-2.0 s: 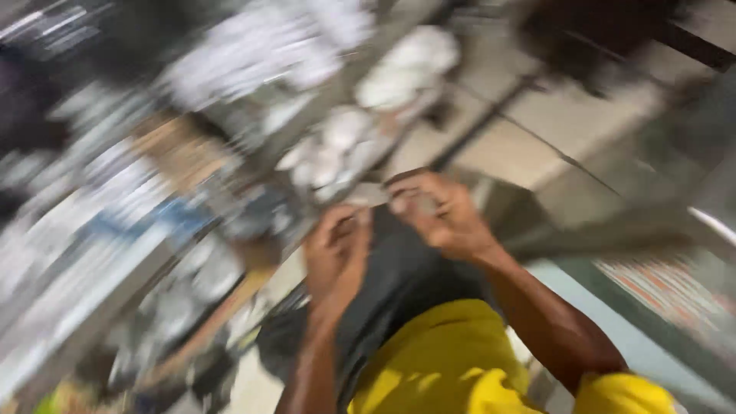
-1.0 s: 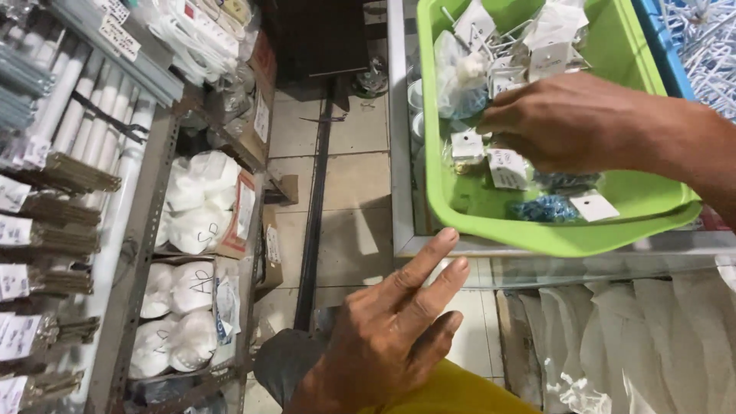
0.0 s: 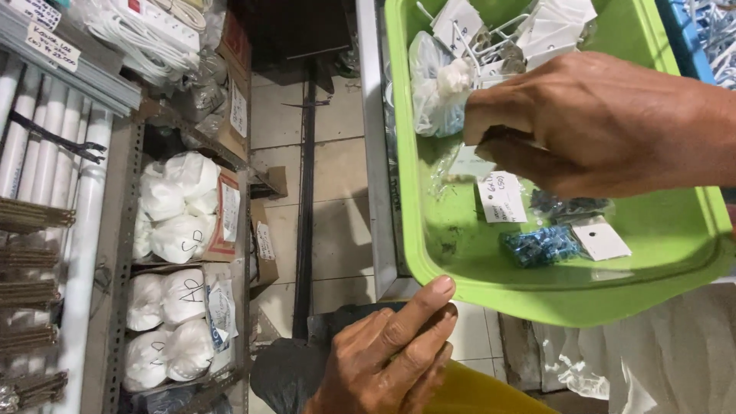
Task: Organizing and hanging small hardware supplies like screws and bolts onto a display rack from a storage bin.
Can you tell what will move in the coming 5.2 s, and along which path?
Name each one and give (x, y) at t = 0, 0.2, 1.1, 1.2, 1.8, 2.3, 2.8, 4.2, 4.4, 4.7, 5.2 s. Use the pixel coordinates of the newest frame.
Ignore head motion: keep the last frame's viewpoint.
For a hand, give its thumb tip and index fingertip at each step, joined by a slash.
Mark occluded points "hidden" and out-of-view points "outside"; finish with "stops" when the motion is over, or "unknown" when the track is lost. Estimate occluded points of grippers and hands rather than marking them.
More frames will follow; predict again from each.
small packet with white price tag: (471, 162) (486, 176) hidden hidden hidden hidden hidden hidden hidden hidden hidden
black screw packet with white label: (536, 201) (536, 201) (536, 201) (511, 206) (528, 180) (502, 153) (479, 99) hidden hidden hidden hidden
left hand: (446, 346)/(454, 317) (445, 344)/(451, 319) (443, 339)/(445, 316) (443, 338)/(444, 317) (440, 329)/(442, 311) (438, 327)/(441, 311) (439, 331)/(441, 316) (354, 398)/(343, 383) outside outside outside
right hand: (488, 149)/(489, 155) (501, 152)/(490, 158) (530, 169)/(468, 169) (528, 169)/(475, 175) (515, 139)/(492, 139) (510, 106)/(488, 120) (512, 40)/(509, 52) unknown

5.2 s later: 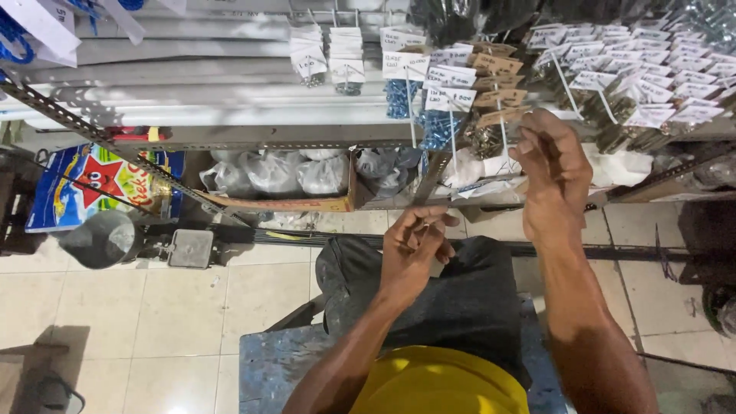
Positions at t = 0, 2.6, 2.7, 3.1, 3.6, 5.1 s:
bronze screw packet with brown label: (495, 129) (495, 129) (495, 129) (495, 129) (483, 120) outside
left hand: (438, 223)/(447, 209) (546, 335)/(556, 324) (517, 318)/(526, 302) (451, 269)/(459, 248) (456, 227)/(465, 211) outside

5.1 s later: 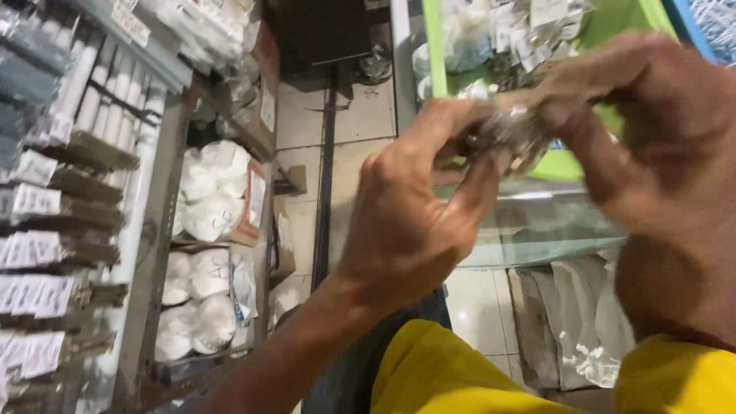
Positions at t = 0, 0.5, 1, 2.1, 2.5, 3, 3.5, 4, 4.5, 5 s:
bronze screw packet with brown label: (512, 129) (563, 101) stops
blue screw packet with white label: outside outside outside outside outside outside outside (538, 80) (489, 63) hidden
left hand: (499, 160)/(501, 125) (359, 208)/(357, 165) outside outside outside outside outside/(326, 399) (513, 67)/(530, 56) (423, 46)/(458, 3) (293, 398)/(290, 383)
right hand: (534, 110)/(553, 106) (657, 45)/(631, 21) (313, 323)/(283, 324) outside outside outside (356, 380)/(339, 381) (574, 109)/(569, 39) (651, 172)/(634, 120) (403, 410)/(359, 383)

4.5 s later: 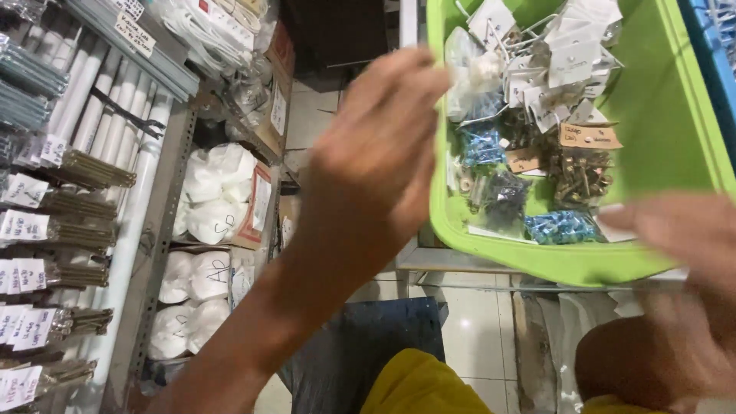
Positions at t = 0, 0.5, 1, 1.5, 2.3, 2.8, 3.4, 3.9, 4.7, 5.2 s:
blue screw packet with white label: outside outside outside outside outside outside outside outside (504, 150) hidden
left hand: (414, 112)/(450, 78) outside outside outside outside outside outside outside (353, 413)/(353, 356) outside
right hand: (660, 282)/(645, 225) outside outside outside outside outside outside outside (550, 120)/(533, 106) unknown

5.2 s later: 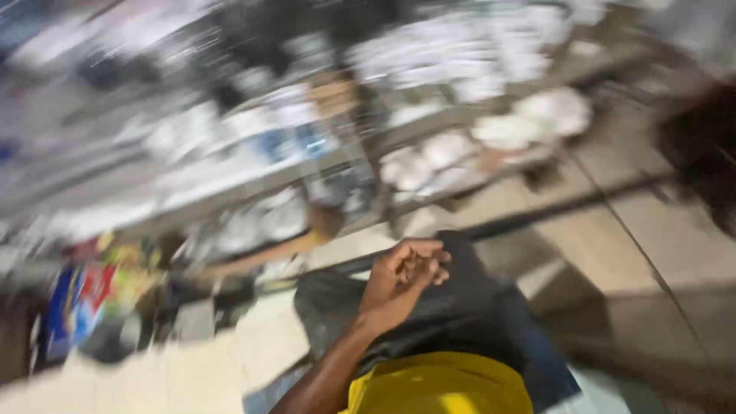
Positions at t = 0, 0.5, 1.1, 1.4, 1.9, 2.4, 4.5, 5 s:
blue screw packet with white label: (250, 146) (250, 146) (253, 157) (261, 175) (254, 223) (275, 261) hidden hidden
left hand: (434, 266)/(440, 248) (304, 177)/(291, 172) (299, 163)/(299, 177) (302, 182)/(300, 180) (308, 225)/(304, 221) (326, 264)/(318, 256) (275, 151)/(254, 145) (260, 153)/(259, 147)

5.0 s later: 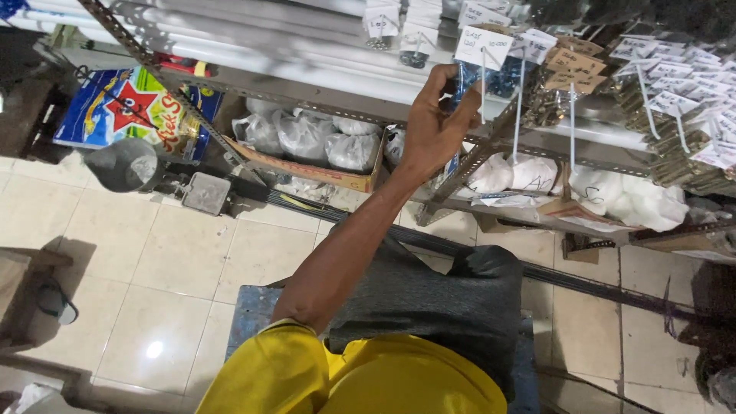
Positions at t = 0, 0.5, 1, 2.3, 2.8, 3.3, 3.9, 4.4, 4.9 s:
blue screw packet with white label: (477, 64) (474, 79) (473, 115) outside hidden hidden hidden hidden hidden
bronze screw packet with brown label: (561, 95) (561, 95) (561, 95) (561, 95) (561, 95) (561, 95) (561, 95) (561, 100) (564, 133)
left hand: (479, 88)/(471, 80) (470, 96)/(468, 84) (464, 126)/(472, 118) outside (574, 396)/(588, 383) (496, 194)/(496, 181) (508, 128)/(510, 105) (540, 130)/(541, 118) (542, 164)/(543, 155)

